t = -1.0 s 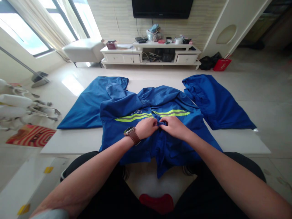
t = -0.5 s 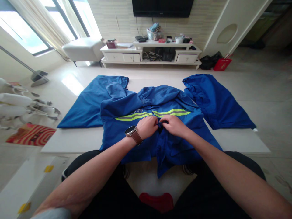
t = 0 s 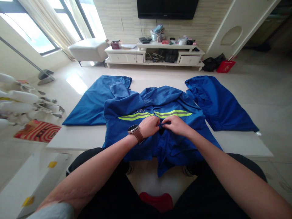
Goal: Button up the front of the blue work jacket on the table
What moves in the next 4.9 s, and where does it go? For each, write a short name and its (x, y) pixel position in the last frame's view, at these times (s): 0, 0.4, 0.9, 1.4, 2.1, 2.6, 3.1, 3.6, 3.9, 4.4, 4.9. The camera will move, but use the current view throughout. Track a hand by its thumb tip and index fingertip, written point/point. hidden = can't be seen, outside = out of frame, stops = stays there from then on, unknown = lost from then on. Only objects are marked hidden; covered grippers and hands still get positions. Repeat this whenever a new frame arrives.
blue work jacket with yellow stripes: (158, 123) (158, 123) (158, 123) (158, 123) (160, 123) (161, 126) stops
left hand: (157, 127)/(159, 127) (156, 129)/(159, 128) (156, 129)/(158, 129) (156, 133)/(158, 132) (159, 117)/(158, 115) (162, 122)/(165, 120) (165, 124)/(167, 126) (165, 122)/(160, 117) (159, 119)/(160, 118) (160, 119)/(163, 118) (160, 120)/(163, 121)
right hand: (163, 126)/(160, 125) (162, 127)/(158, 124) (161, 125)/(159, 124) (164, 120)/(167, 124) (164, 118)/(167, 122) (168, 116)/(166, 118) (165, 119)/(165, 121) (165, 116)/(165, 119) (164, 116)/(167, 120) (168, 119)/(166, 119) (169, 117)/(165, 116)

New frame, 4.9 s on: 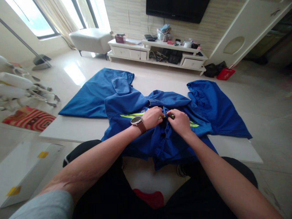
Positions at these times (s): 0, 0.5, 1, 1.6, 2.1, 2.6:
blue work jacket with yellow stripes: (161, 127) (160, 126) (161, 127) (160, 128) (158, 128) (156, 132)
left hand: (161, 119)/(163, 120) (161, 116)/(165, 116) (162, 118)/(166, 118) (156, 115)/(157, 114) (149, 108)/(151, 108) (141, 97)/(142, 96)
right hand: (169, 117)/(166, 116) (166, 118)/(166, 118) (170, 115)/(168, 115) (169, 112)/(170, 113) (152, 108)/(153, 106) unknown

